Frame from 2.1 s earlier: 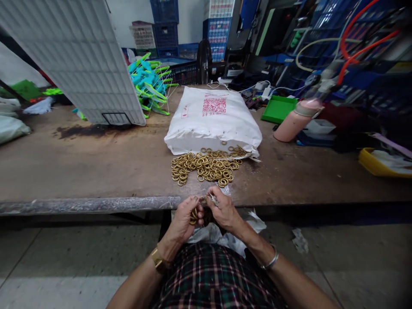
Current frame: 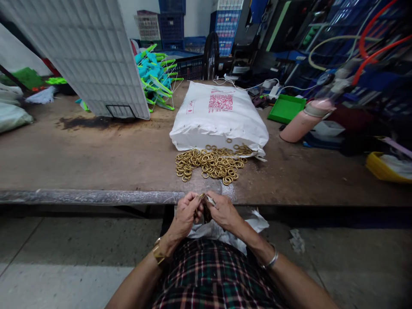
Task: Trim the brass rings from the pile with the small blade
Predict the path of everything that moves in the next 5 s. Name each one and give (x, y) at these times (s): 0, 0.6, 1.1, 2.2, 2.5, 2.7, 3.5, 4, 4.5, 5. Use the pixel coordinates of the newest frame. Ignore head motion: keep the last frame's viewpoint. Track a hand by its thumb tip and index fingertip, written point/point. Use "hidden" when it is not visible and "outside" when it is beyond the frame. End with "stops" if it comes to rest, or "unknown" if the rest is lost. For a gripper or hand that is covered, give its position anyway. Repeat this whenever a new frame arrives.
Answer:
small white-handled blade: (210, 199) (208, 202) (231, 184) (222, 186) (216, 188) (215, 191) (213, 187) (206, 198) (195, 193) (189, 171)
handful of brass rings: hidden hidden (196, 219) (192, 198) (189, 199) (192, 201) hidden hidden hidden (197, 224)
brass ring: hidden hidden (226, 181) (205, 189) (203, 192) (203, 194) (202, 194) (200, 197) (188, 202) hidden
left hand: (201, 196)/(200, 203) (202, 199)/(200, 209) (205, 199)/(206, 206) (202, 190)/(203, 189) (200, 191)/(201, 197) (201, 194)/(202, 198) (202, 195)/(201, 201) (201, 195)/(200, 201) (190, 204)/(189, 211) (202, 210)/(203, 213)
right hand: (208, 201)/(206, 205) (212, 207)/(206, 201) (231, 186)/(231, 178) (208, 185)/(209, 192) (205, 188)/(206, 195) (205, 188)/(204, 191) (207, 189)/(205, 195) (209, 202)/(204, 199) (202, 196)/(197, 192) (189, 172)/(190, 169)

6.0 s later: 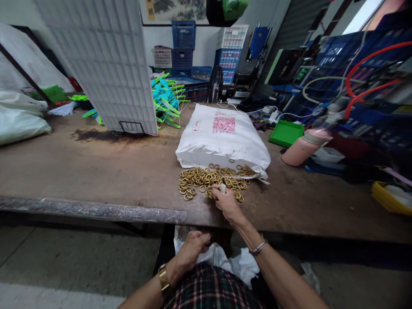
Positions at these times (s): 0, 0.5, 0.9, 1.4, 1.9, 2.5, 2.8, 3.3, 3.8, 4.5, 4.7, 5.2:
small white-handled blade: (223, 187) (232, 193) (229, 197) (218, 202) (218, 199) (220, 202) (212, 210) (205, 210) (211, 201) stops
handful of brass rings: hidden hidden (213, 200) hidden hidden (210, 209) (208, 207) (202, 209) (200, 208) (198, 209) (199, 209) (200, 215)
left hand: (212, 233)/(210, 242) (214, 212)/(212, 212) (213, 199)/(213, 202) (208, 208)/(210, 210) (210, 209)/(209, 212) (210, 207)/(208, 213) (210, 207)/(208, 213) (204, 208)/(201, 216) (198, 204)/(199, 211) (198, 207)/(195, 210) (199, 208)/(196, 212) (200, 211)/(200, 215)
right hand: (211, 189)/(211, 189) (219, 193)/(219, 193) (216, 197)/(213, 198) (211, 201)/(212, 207) (211, 201)/(211, 208) (213, 200)/(213, 208) (213, 212)/(209, 213) (210, 213)/(205, 209) (202, 202)/(201, 214) (200, 205)/(200, 212) (201, 203)/(204, 215) (201, 203)/(205, 214)

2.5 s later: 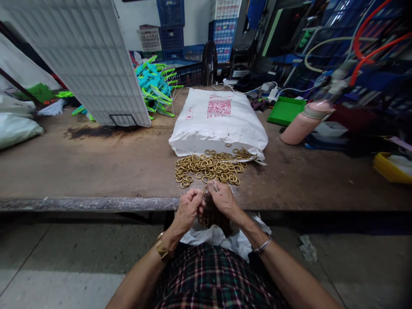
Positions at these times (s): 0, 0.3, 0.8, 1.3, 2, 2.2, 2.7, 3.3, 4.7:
small white-handled blade: (215, 186) (208, 195) (202, 196) (206, 186) (205, 190) (205, 189) (204, 188) (200, 198) (197, 180)
handful of brass rings: (205, 194) (202, 192) (197, 195) (194, 194) (192, 195) (194, 195) (195, 201) (193, 198) (180, 201)
left hand: (204, 192)/(203, 198) (204, 192)/(203, 198) (198, 194)/(197, 201) (191, 190)/(193, 197) (192, 193)/(190, 196) (193, 194)/(191, 198) (195, 196)/(195, 200) (193, 196)/(193, 201) (182, 189)/(184, 191)
right hand: (208, 185)/(208, 193) (209, 197)/(205, 198) (207, 198)/(202, 195) (197, 188)/(196, 200) (195, 191)/(196, 198) (196, 189)/(200, 200) (195, 189)/(200, 199) (203, 203)/(197, 201) (193, 180)/(192, 185)

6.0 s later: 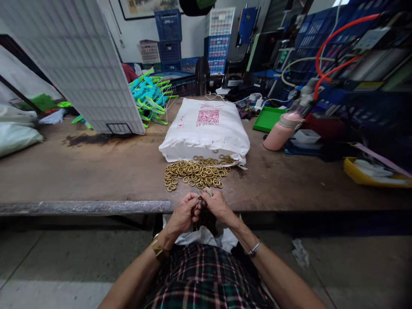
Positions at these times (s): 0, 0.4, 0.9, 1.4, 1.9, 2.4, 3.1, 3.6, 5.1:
small white-handled blade: (209, 191) (210, 195) (205, 195) (196, 203) (192, 187) (193, 196) (194, 194) (197, 194) (191, 203)
handful of brass rings: (192, 211) (189, 212) (184, 213) (181, 213) (178, 213) (175, 211) hidden hidden hidden
brass ring: (200, 200) (201, 201) (193, 200) (190, 200) hidden hidden hidden hidden hidden
left hand: (200, 197)/(199, 201) (200, 199)/(198, 204) (190, 200)/(190, 204) (189, 200)/(188, 205) (181, 199)/(183, 205) (178, 200)/(179, 202) (181, 194)/(182, 197) (185, 196)/(185, 202) (181, 199)/(182, 207)
right hand: (201, 192)/(203, 198) (203, 194)/(205, 203) (197, 194)/(195, 198) (199, 208)/(195, 206) (197, 191)/(194, 187) (196, 196)/(193, 192) (195, 195)/(193, 193) (189, 194)/(191, 201) (194, 208)/(190, 204)

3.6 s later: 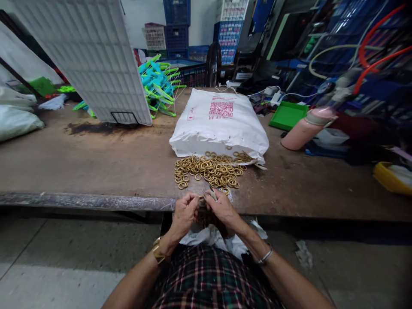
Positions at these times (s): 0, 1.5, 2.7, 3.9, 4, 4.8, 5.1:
small white-handled blade: (214, 194) (204, 203) (230, 191) (215, 188) (215, 188) (218, 185) (219, 183)
brass ring: (225, 191) (225, 191) (225, 192) (202, 198) stops
left hand: (201, 196)/(200, 202) (197, 200)/(196, 208) (198, 201)/(199, 203) (208, 201)/(209, 191) (207, 201)/(208, 193) (200, 199)/(207, 194) (201, 197)/(206, 196)
right hand: (204, 194)/(206, 202) (209, 209)/(203, 204) (230, 192)/(229, 191) (207, 192)/(204, 192) stops

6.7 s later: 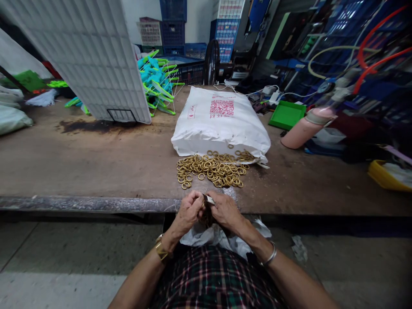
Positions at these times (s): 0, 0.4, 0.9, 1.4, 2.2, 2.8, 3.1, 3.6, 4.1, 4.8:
small white-handled blade: (210, 199) (209, 200) (214, 190) (209, 197) (214, 194) (216, 195) (216, 190) (221, 190) (212, 199) (201, 185)
handful of brass rings: hidden hidden hidden hidden (197, 209) (198, 211) (203, 212) (206, 214) (201, 216) (195, 218)
left hand: (204, 197)/(203, 202) (203, 197)/(202, 203) (202, 196)/(202, 200) (199, 193)/(201, 195) (200, 195)/(198, 194) (204, 195)/(203, 198) (207, 195)/(207, 199) (212, 196)/(212, 203) (209, 195)/(208, 202) (200, 200)/(200, 208)
right hand: (213, 204)/(206, 203) (214, 206)/(206, 201) (210, 190)/(209, 196) (200, 197)/(200, 201) (207, 194)/(206, 198) (209, 193)/(208, 196) (209, 191)/(211, 197) (214, 191)/(214, 197) (216, 205)/(210, 203) (208, 188)/(204, 184)

